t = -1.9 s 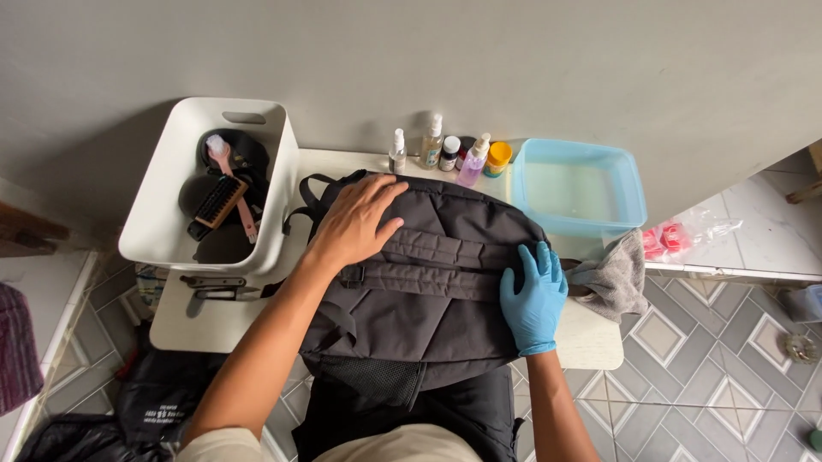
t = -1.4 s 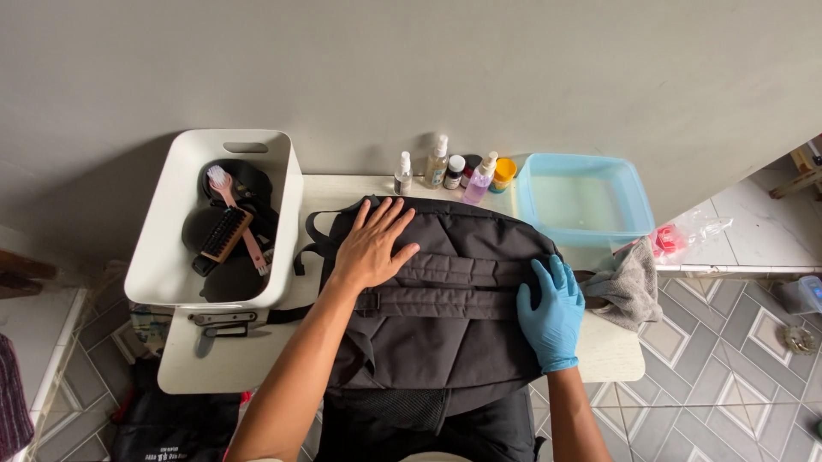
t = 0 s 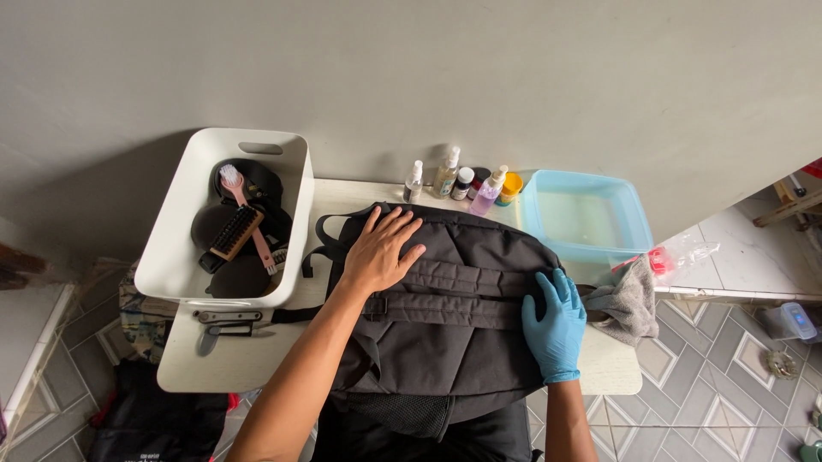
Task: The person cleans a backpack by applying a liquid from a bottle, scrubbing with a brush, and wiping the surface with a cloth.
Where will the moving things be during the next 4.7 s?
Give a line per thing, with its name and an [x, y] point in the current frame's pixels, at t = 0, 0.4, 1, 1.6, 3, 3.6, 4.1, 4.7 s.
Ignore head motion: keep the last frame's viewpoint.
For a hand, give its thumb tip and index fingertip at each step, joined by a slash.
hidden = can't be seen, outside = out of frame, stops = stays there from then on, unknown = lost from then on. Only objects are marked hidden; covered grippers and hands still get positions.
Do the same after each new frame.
clear-handled toothbrush: hidden hidden hidden hidden hidden hidden [483, 329] [512, 229]
left hand: [426, 247]/[421, 222] [424, 246]/[420, 229] [421, 246]/[418, 230] [493, 250]/[491, 214] [507, 266]/[493, 259] [495, 243]/[494, 224] [417, 322]/[419, 301] [380, 411]/[384, 384]
right hand: [527, 298]/[538, 276] [526, 299]/[538, 277] [531, 299]/[540, 276] [532, 299]/[540, 276] [492, 229]/[496, 227] [538, 282]/[532, 286] [454, 348]/[445, 328] [523, 247]/[497, 231]

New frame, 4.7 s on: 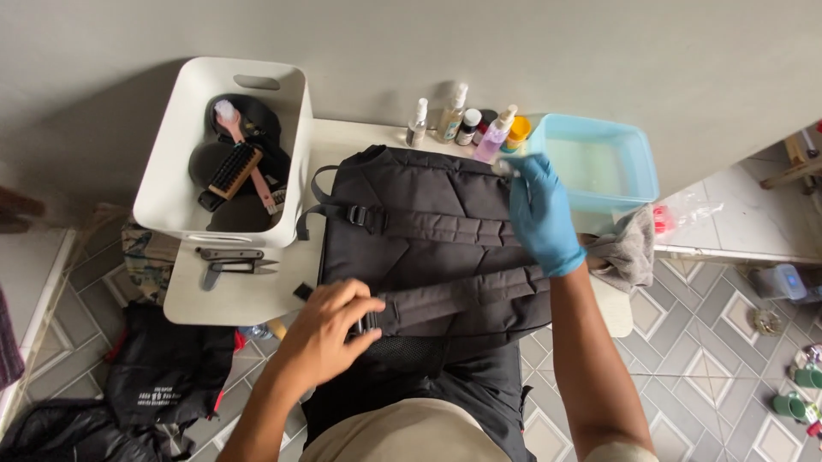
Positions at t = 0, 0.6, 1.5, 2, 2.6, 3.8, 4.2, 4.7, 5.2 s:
clear-handled toothbrush: [512, 172] [571, 154] [578, 158] stops
left hand: [376, 336]/[380, 312] [405, 422]/[409, 394] [427, 401]/[435, 381] [494, 339]/[495, 326] [506, 318]/[507, 314] [498, 325]/[491, 331] [414, 271]/[414, 276] [377, 223]/[385, 184] [389, 144]/[389, 137]
right hand: [522, 180]/[496, 164] [537, 193]/[524, 165] [574, 343]/[564, 320] [556, 333]/[587, 339] [584, 344]/[608, 325] [429, 404]/[414, 395] [488, 279]/[476, 252] [493, 230]/[487, 203] [519, 186]/[515, 163]

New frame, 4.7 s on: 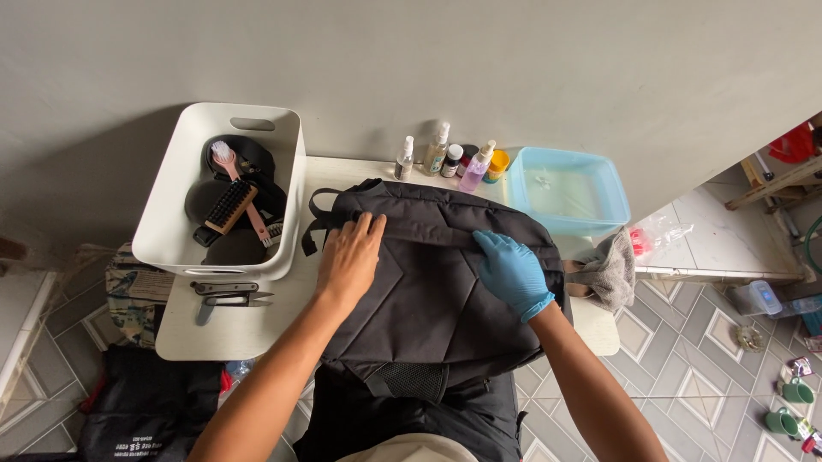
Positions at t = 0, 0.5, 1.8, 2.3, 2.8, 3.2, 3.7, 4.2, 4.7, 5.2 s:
left hand: [373, 255]/[379, 218] [381, 181]/[381, 174] [504, 232]/[504, 224] [509, 232]/[512, 230] [518, 218]/[515, 210] [534, 238]/[530, 228] [544, 220]/[527, 226] [545, 218]/[527, 222] [528, 220]/[520, 219] [440, 229]/[447, 205]
right hand: [482, 259]/[476, 233] [504, 216]/[500, 195] [545, 232]/[544, 226] [548, 235]/[545, 228] [555, 249]/[552, 239] [533, 273]/[538, 257] [546, 271]/[565, 256] [552, 248]/[552, 241] [548, 258]/[543, 240] [565, 211]/[560, 197]

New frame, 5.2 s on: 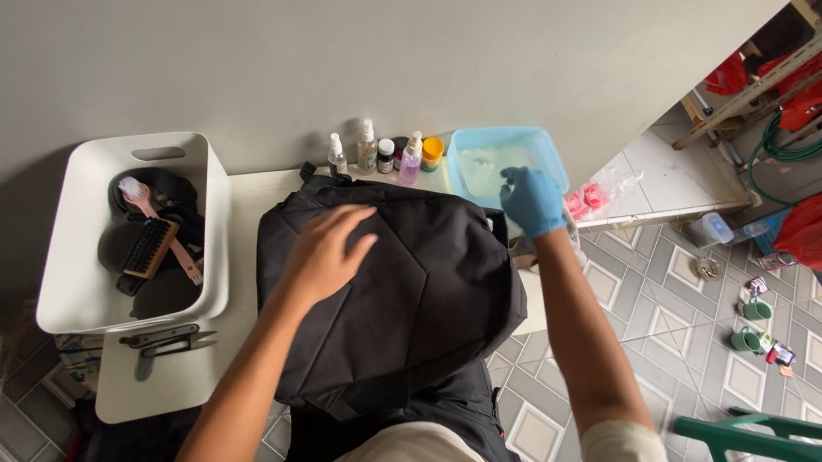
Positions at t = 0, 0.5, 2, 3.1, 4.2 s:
clear-handled toothbrush: [498, 167] [508, 177] [502, 153] [504, 176] [531, 219]
left hand: [371, 237]/[375, 211] [207, 363]/[219, 354] [237, 316]/[260, 312] [233, 315]/[261, 309] [490, 217]/[484, 229]
right hand: [508, 189]/[502, 175] [523, 185]/[531, 184] [517, 163]/[506, 166] [517, 179]/[517, 174] [513, 241]/[523, 239]

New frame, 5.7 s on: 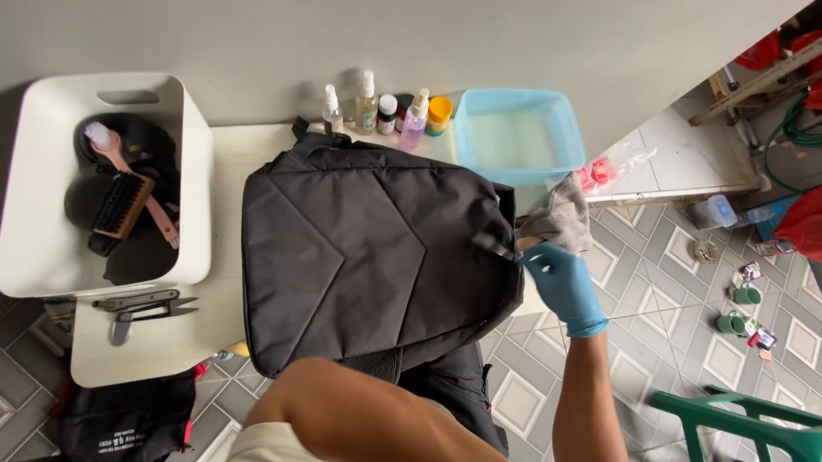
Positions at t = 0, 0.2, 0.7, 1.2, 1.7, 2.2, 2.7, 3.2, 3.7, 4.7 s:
clear-handled toothbrush: [510, 254] [493, 264] [505, 229] [517, 245] [514, 292] [519, 293] [501, 301] [517, 269] [521, 160] [496, 293]
right hand: [523, 263]/[523, 255] [515, 260]/[515, 252] [516, 242]/[512, 233] [535, 249]/[533, 240] [534, 295]/[526, 285] [538, 307]/[531, 293] [529, 313]/[520, 300] [530, 287]/[525, 279] [531, 170]/[531, 165] [527, 287]/[524, 294]

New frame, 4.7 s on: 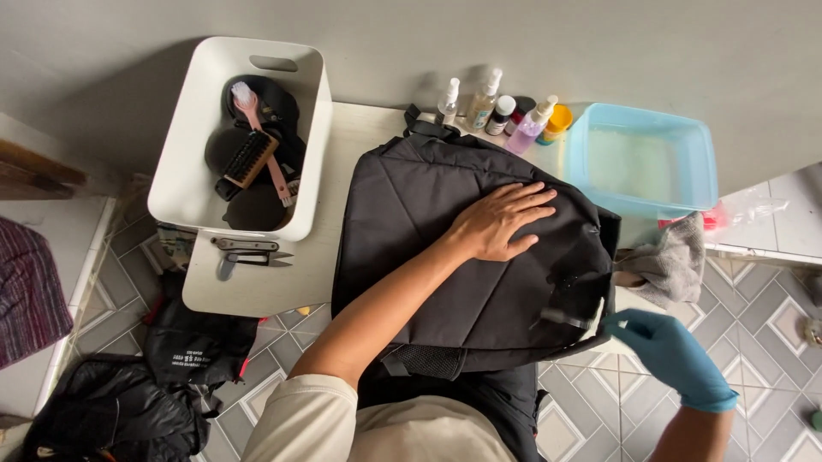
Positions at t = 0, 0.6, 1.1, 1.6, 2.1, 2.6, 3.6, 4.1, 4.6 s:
clear-handled toothbrush: [581, 322] [613, 303] [597, 345] [585, 357] [593, 344] [606, 292] [596, 268] [594, 316] [581, 344]
left hand: [537, 239]/[555, 209] [534, 240]/[556, 213] [534, 240]/[556, 214] [534, 241]/[557, 214] [534, 241]/[555, 215] [534, 241]/[554, 215] [536, 238]/[554, 215] [533, 237]/[554, 214] [535, 200]/[546, 183]
right hand: [619, 324]/[613, 330] [631, 329]/[631, 321] [613, 374]/[612, 369] [596, 381]/[596, 378] [608, 365]/[609, 366] [618, 310]/[628, 312] [621, 280]/[625, 280] [615, 338]/[620, 339] [592, 365]/[598, 374]

